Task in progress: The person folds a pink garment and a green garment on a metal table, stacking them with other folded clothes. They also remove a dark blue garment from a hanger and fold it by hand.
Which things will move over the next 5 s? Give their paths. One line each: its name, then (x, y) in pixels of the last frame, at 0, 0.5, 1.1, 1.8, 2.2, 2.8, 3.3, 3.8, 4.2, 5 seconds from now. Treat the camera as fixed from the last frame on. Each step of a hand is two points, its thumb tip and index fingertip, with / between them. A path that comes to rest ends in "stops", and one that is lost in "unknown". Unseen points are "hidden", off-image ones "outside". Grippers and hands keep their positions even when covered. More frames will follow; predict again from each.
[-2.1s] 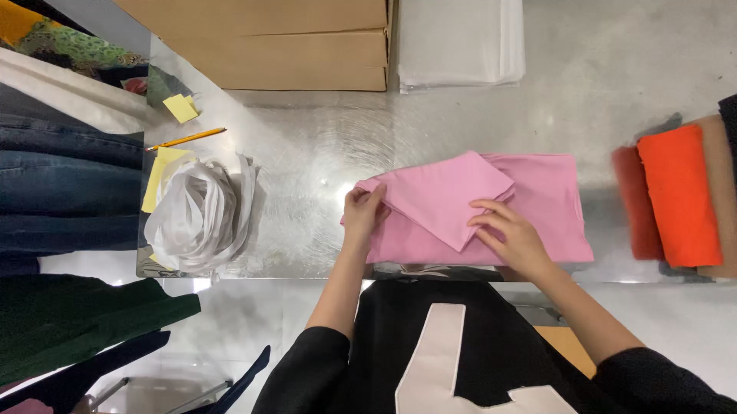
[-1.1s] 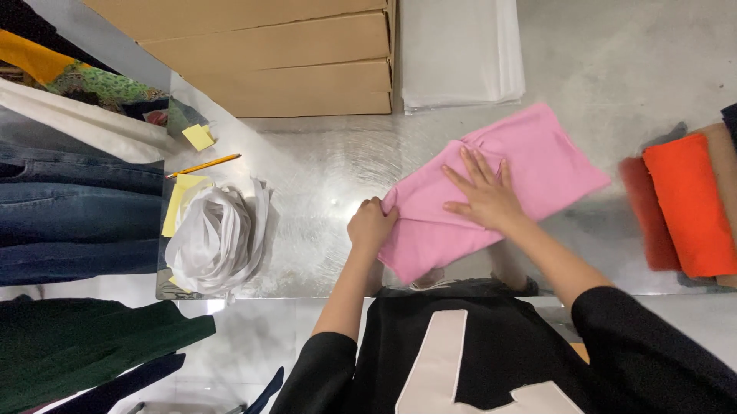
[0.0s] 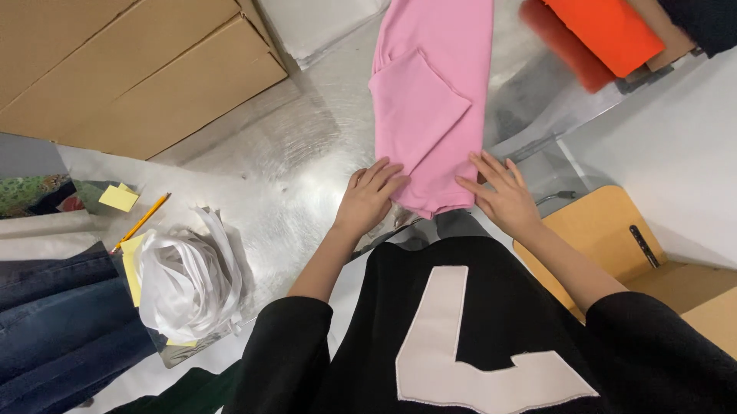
plain pink garment: (432, 103) (435, 90) (434, 80) (453, 91) (460, 85) (458, 82) (458, 78) (458, 71) (455, 69) (452, 51)
left hand: (387, 196)/(404, 179) (404, 173)/(394, 171) (420, 178)/(413, 156) (427, 159)/(426, 144) (442, 147)/(433, 145) (437, 148)/(435, 138) (437, 129)/(433, 122) (442, 124)/(433, 118) (435, 99)/(427, 96) (427, 70)/(421, 80)
right hand: (475, 195)/(457, 180) (475, 167)/(480, 175) (453, 166)/(449, 156) (493, 148)/(490, 137) (478, 164)/(476, 143) (481, 146)/(490, 129) (444, 158)/(455, 125) (447, 149)/(453, 112) (440, 137)/(457, 106) (441, 116)/(449, 67)

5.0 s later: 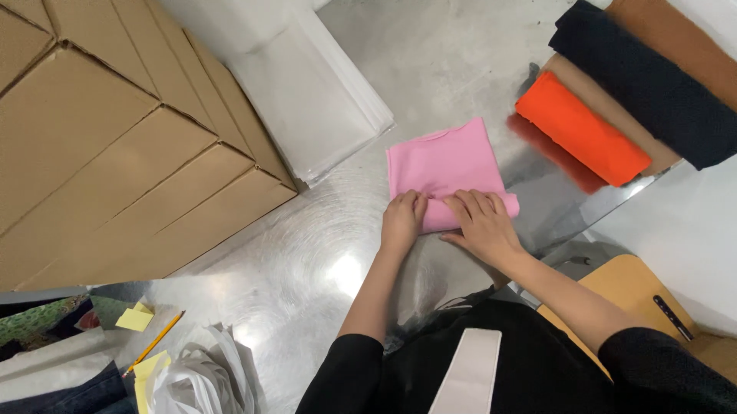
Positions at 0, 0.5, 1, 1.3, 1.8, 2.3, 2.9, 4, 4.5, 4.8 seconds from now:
plain pink garment: (447, 179) (439, 193) (434, 220) (437, 218) (429, 219) (438, 209) (411, 218) (592, 153) (615, 86) (619, 76)
left hand: (425, 196)/(421, 202) (424, 214)/(418, 214) (404, 215)/(402, 228) (403, 215)/(399, 220) (418, 222)/(409, 223) (408, 191)/(403, 205) (419, 216)/(398, 219) (562, 107)/(532, 119) (597, 50)/(550, 59) (591, 31)/(566, 48)
right hand: (443, 238)/(446, 198) (430, 250)/(435, 214) (458, 256)/(453, 223) (431, 258)/(435, 225) (423, 248)/(432, 217) (424, 238)/(430, 197) (414, 245)/(439, 224) (616, 190)/(616, 129) (638, 126)/(649, 84) (635, 118)/(652, 72)

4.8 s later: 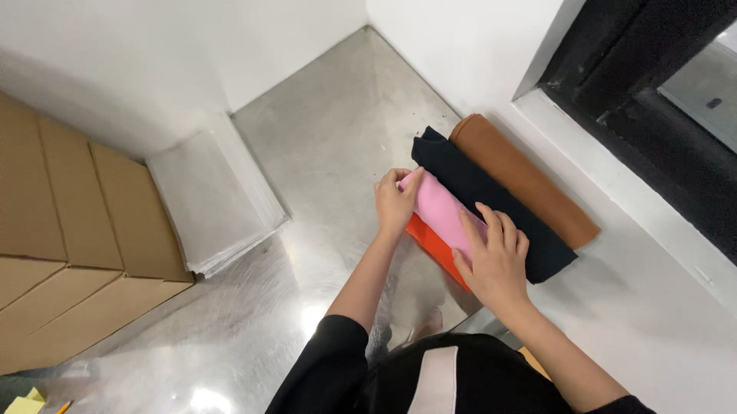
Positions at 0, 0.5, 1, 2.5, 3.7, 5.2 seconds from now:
plain pink garment: (443, 213) (439, 222) (442, 238) hidden hidden hidden
left hand: (424, 169)/(414, 177) (316, 273)/(308, 271) (310, 340)/(296, 319) outside unknown
right hand: (458, 251)/(463, 214) (424, 239)/(419, 201) (316, 348)/(305, 320) outside unknown

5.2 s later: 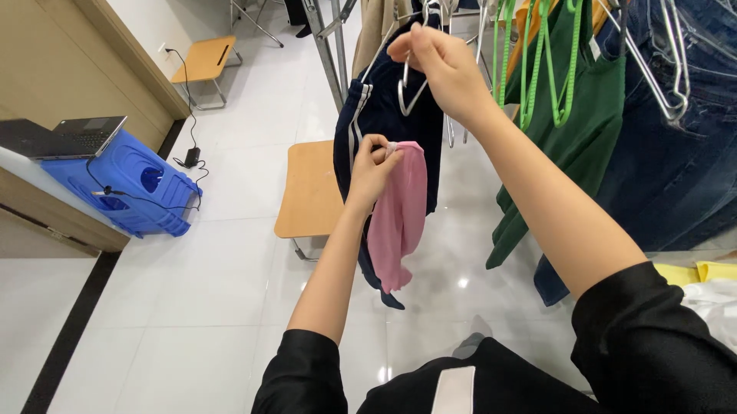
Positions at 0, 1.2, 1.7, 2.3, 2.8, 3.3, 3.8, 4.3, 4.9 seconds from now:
pink lace-trimmed long-sleeve top: (397, 213) (528, 411) outside outside outside outside outside outside outside
left hand: (400, 150)/(388, 150) (447, 336)/(461, 309) outside outside outside outside outside outside outside
right hand: (415, 28)/(390, 56) (543, 325)/(536, 325) outside outside outside outside outside outside outside

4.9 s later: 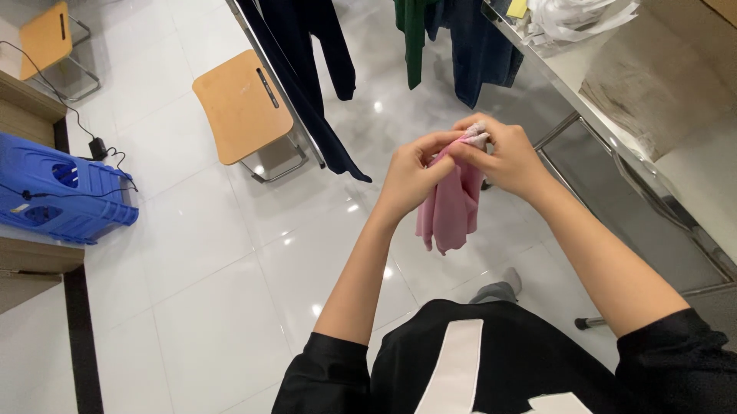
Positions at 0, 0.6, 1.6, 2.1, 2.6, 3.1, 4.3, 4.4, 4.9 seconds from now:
pink lace-trimmed long-sleeve top: (449, 195) (463, 194) (515, 169) (628, 139) outside (718, 132) outside outside outside
left hand: (453, 159)/(469, 130) (436, 165)/(443, 166) (460, 191)/(467, 186) (534, 194)/(524, 166) (463, 166)/(470, 166) (438, 92)/(444, 92) outside outside outside
right hand: (449, 153)/(455, 139) (459, 140)/(465, 142) (556, 90)/(561, 110) outside/(713, 74) outside outside unknown

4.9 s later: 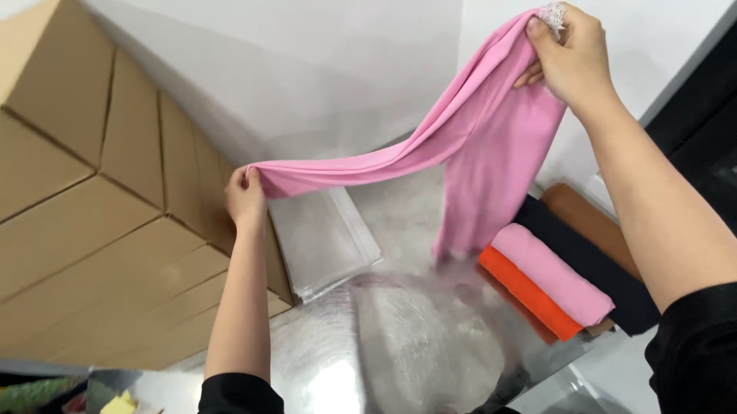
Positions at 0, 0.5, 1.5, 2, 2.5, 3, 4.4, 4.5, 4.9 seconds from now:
pink lace-trimmed long-sleeve top: (484, 138) (454, 92) (426, 285) (427, 285) (431, 289) (425, 295) (433, 281) (431, 282) (406, 300)
left hand: (251, 171)/(258, 170) (247, 113)/(251, 125) (306, 224)/(306, 223) (298, 241)/(300, 241) (282, 222)/(283, 227) (273, 209)/(271, 212) (388, 304)/(381, 302) (395, 320)/(395, 331) (362, 347)/(359, 349)
right hand: (531, 20)/(533, 33) (521, 15)/(514, 25) (456, 372)/(457, 367) (436, 378)/(424, 353) (401, 365)/(410, 338) (407, 362)/(407, 354) (415, 358)/(422, 350) (414, 358)/(417, 363) (379, 377)/(373, 385)

